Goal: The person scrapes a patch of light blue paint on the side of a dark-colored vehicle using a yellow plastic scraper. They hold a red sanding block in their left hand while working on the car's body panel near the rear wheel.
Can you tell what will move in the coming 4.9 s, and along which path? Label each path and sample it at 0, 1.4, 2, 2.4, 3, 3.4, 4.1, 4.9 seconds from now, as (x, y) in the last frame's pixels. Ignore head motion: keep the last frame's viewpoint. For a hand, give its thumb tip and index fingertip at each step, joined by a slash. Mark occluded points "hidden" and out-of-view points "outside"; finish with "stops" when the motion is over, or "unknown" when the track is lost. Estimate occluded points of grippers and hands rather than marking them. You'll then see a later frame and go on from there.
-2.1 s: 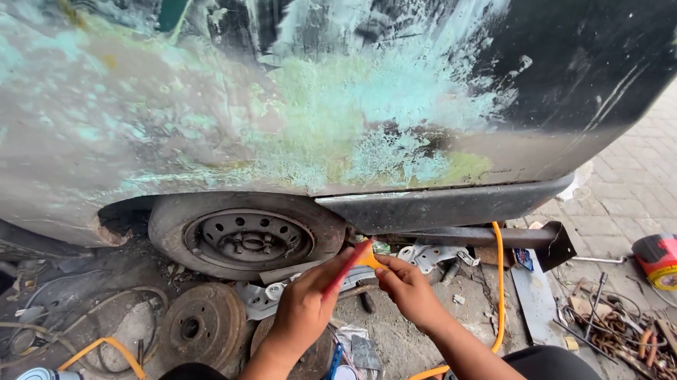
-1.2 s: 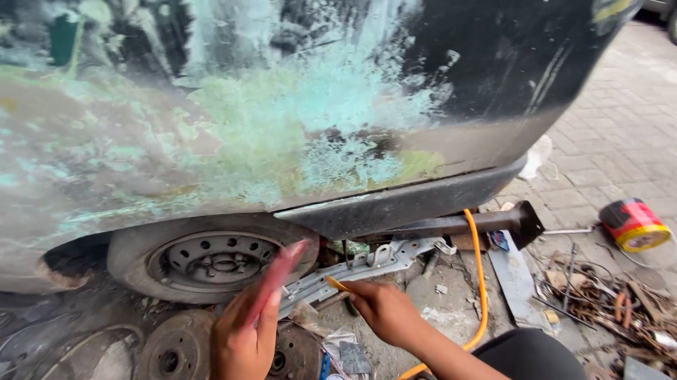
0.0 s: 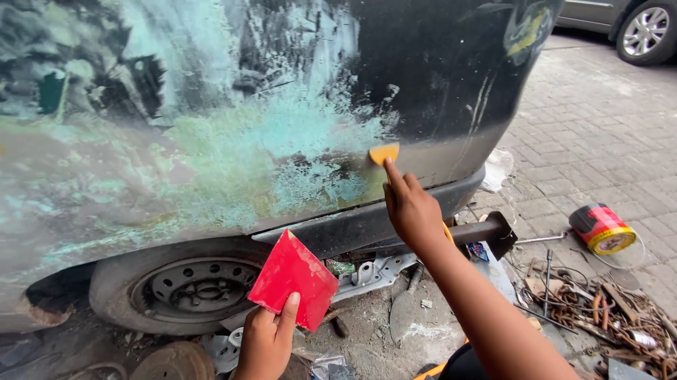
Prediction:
yellow plastic scraper: (385, 157) (318, 294) (332, 267) (318, 293) (342, 264) (322, 287) (339, 227) (318, 235)
flat red rectangular sanding block: (294, 280) (271, 287) (298, 311) (259, 293) (301, 302) (230, 284) (249, 295) (255, 293)
left hand: (297, 301)/(296, 296) (270, 307)/(276, 319) (297, 320)/(291, 338) (255, 308)/(259, 295) (297, 322)/(299, 317) (233, 302)/(242, 299) (230, 297)/(231, 286) (238, 297)/(238, 287)
right hand: (388, 188)/(388, 161) (329, 302)/(326, 296) (345, 289)/(341, 263) (336, 308)/(325, 288) (357, 278)/(345, 269) (337, 303)/(327, 284) (358, 235)/(344, 226) (342, 239)/(320, 232)

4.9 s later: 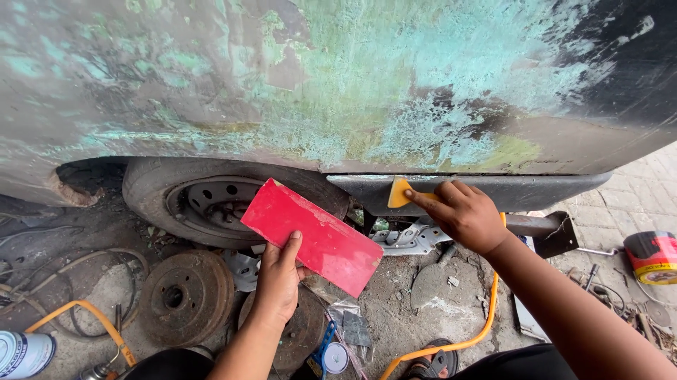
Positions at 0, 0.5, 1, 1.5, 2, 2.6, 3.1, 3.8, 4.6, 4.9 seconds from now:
yellow plastic scraper: (402, 194) (376, 191) (350, 196) (343, 193) (349, 222) (371, 259) (367, 249) (295, 143) (281, 111) (224, 122)
flat red rectangular sanding block: (312, 236) (315, 236) (313, 235) (310, 235) (315, 241) (345, 253) (346, 255) (300, 209) (252, 213) (228, 213)
left hand: (295, 236)/(293, 223) (301, 230)/(298, 224) (297, 229)/(296, 225) (295, 230)/(294, 227) (302, 238)/(305, 235) (344, 274)/(343, 269) (345, 271)/(333, 288) (285, 246)/(284, 218) (253, 228)/(251, 247) (219, 217)/(228, 216)
right hand: (427, 207)/(408, 192) (405, 200)/(383, 190) (377, 205)/(357, 195) (370, 204)/(348, 193) (368, 242)/(356, 220) (386, 266)/(370, 266) (385, 274)/(376, 248) (330, 175)/(315, 137) (310, 157)/(289, 116) (252, 160)/(227, 128)

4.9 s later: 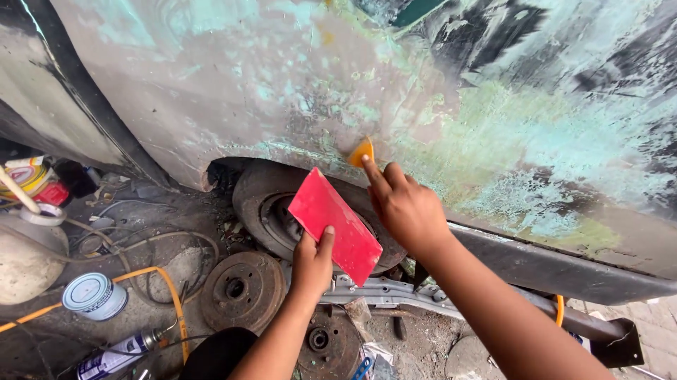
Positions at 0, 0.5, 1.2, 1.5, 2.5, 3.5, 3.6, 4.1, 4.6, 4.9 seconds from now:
yellow plastic scraper: (363, 155) (395, 139) (459, 298) (472, 304) (460, 185) (412, 166) (420, 117) (438, 292) (457, 305) (446, 296)
flat red rectangular sanding block: (334, 225) (337, 223) (392, 172) (381, 173) (371, 210) (330, 205) (332, 209) (370, 261) (416, 303) (410, 310)
left hand: (330, 225)/(330, 228) (336, 227)/(335, 228) (389, 198)/(400, 157) (364, 195)/(376, 158) (356, 235)/(376, 197) (334, 221)/(326, 209) (333, 219)/(323, 200) (368, 275)/(369, 269) (398, 318)/(418, 288) (408, 318)/(389, 338)
right hand: (373, 187)/(364, 160) (417, 180)/(402, 149) (465, 332)/(463, 299) (476, 340)/(476, 304) (463, 230)/(462, 193) (426, 207)/(416, 170) (426, 161)/(425, 121) (455, 311)/(441, 305) (477, 324)/(455, 309) (461, 329)/(459, 300)

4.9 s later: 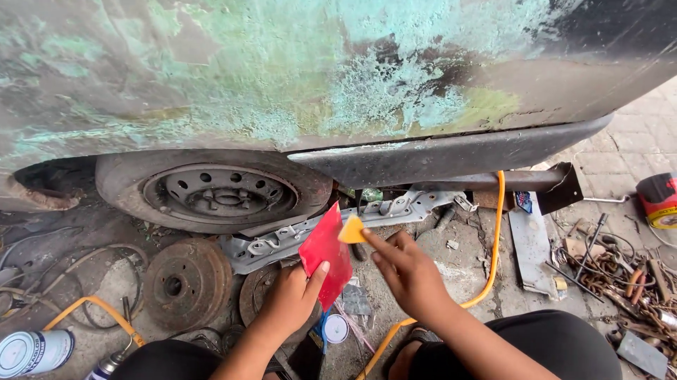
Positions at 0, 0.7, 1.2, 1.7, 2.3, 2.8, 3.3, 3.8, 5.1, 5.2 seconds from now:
yellow plastic scraper: (353, 231) (363, 242) (358, 254) (402, 210) (414, 162) (398, 160) (386, 162) (381, 163) (353, 165) (352, 165)
flat red rectangular sanding block: (327, 255) (332, 252) (301, 239) (330, 248) (314, 238) (319, 236) (314, 239) (310, 238) (303, 228) (302, 229)
left hand: (325, 265)/(312, 292) (325, 270)/(328, 242) (304, 259)/(309, 261) (318, 270)/(325, 245) (311, 257)/(305, 268) (315, 257)/(313, 263) (309, 260)/(308, 260) (306, 259)/(305, 261) (303, 248)/(296, 264) (302, 247)/(295, 265)
right hand: (377, 259)/(367, 231) (387, 252)/(366, 251) (378, 275)/(367, 254) (424, 225)/(413, 211) (438, 164)/(423, 161) (423, 161)/(409, 158) (407, 160)/(394, 156) (406, 158)/(390, 158) (374, 164)/(360, 161) (373, 163)/(360, 162)

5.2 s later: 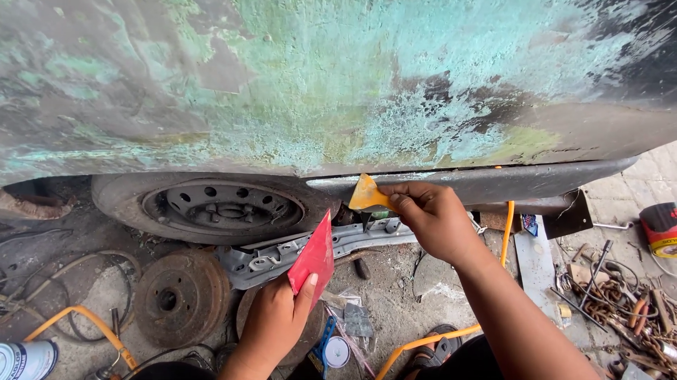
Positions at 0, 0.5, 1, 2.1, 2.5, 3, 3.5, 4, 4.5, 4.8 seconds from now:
yellow plastic scraper: (371, 195) (334, 219) (338, 257) (386, 272) (473, 233) (558, 137) (555, 150) (503, 176) (453, 185) (444, 208)
flat red rectangular sanding block: (313, 260) (301, 256) (318, 281) (305, 290) (357, 261) (383, 259) (377, 262) (374, 263) (358, 255) (379, 281)
left hand: (313, 280)/(304, 297) (303, 270)/(295, 287) (312, 288)/(310, 305) (318, 308)/(297, 279) (349, 286)/(359, 250) (386, 275)/(374, 267) (381, 283)/(374, 274) (378, 284)/(372, 280) (364, 280)/(358, 265) (350, 298)/(386, 266)
right hand: (395, 196)/(380, 192) (354, 218)/(340, 212) (365, 287)/(347, 262) (406, 302)/(397, 275) (507, 261)/(473, 240) (538, 176)/(563, 143) (540, 190)/(561, 156) (492, 211)/(508, 181) (455, 218)/(459, 187) (416, 283)/(397, 282)

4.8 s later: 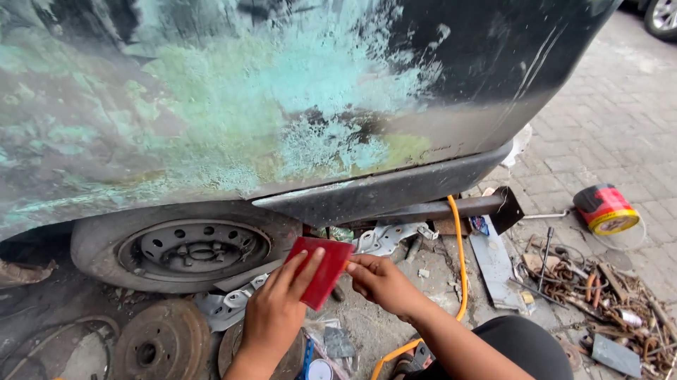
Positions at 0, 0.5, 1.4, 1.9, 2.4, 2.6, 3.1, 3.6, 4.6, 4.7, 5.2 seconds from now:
yellow plastic scraper: (360, 203) (349, 236) (328, 267) (321, 261) (342, 244) (349, 239) (433, 37) (409, 62) (335, 269) (332, 268) (313, 256)
flat red rectangular sanding block: (317, 270) (299, 278) (308, 268) (299, 276) (326, 283) (307, 278) (324, 247) (331, 222) (319, 277) (318, 274) (302, 276)
left hand: (300, 293)/(315, 252) (297, 280)/(282, 307) (298, 289)/(304, 257) (299, 284)/(294, 315) (314, 303)/(319, 263) (305, 293)/(310, 260) (326, 261)/(324, 271) (334, 237)/(333, 234) (304, 295)/(312, 260) (311, 294)/(312, 258) (298, 276)/(300, 296)
right hand: (349, 267)/(336, 271) (362, 261)/(356, 230) (345, 273)/(332, 268) (342, 287)/(331, 263) (345, 274)/(333, 278) (368, 251)/(355, 251) (426, 88)/(438, 49) (404, 107)/(412, 71) (336, 276)/(325, 270) (335, 273)/(320, 269) (333, 281)/(322, 255)

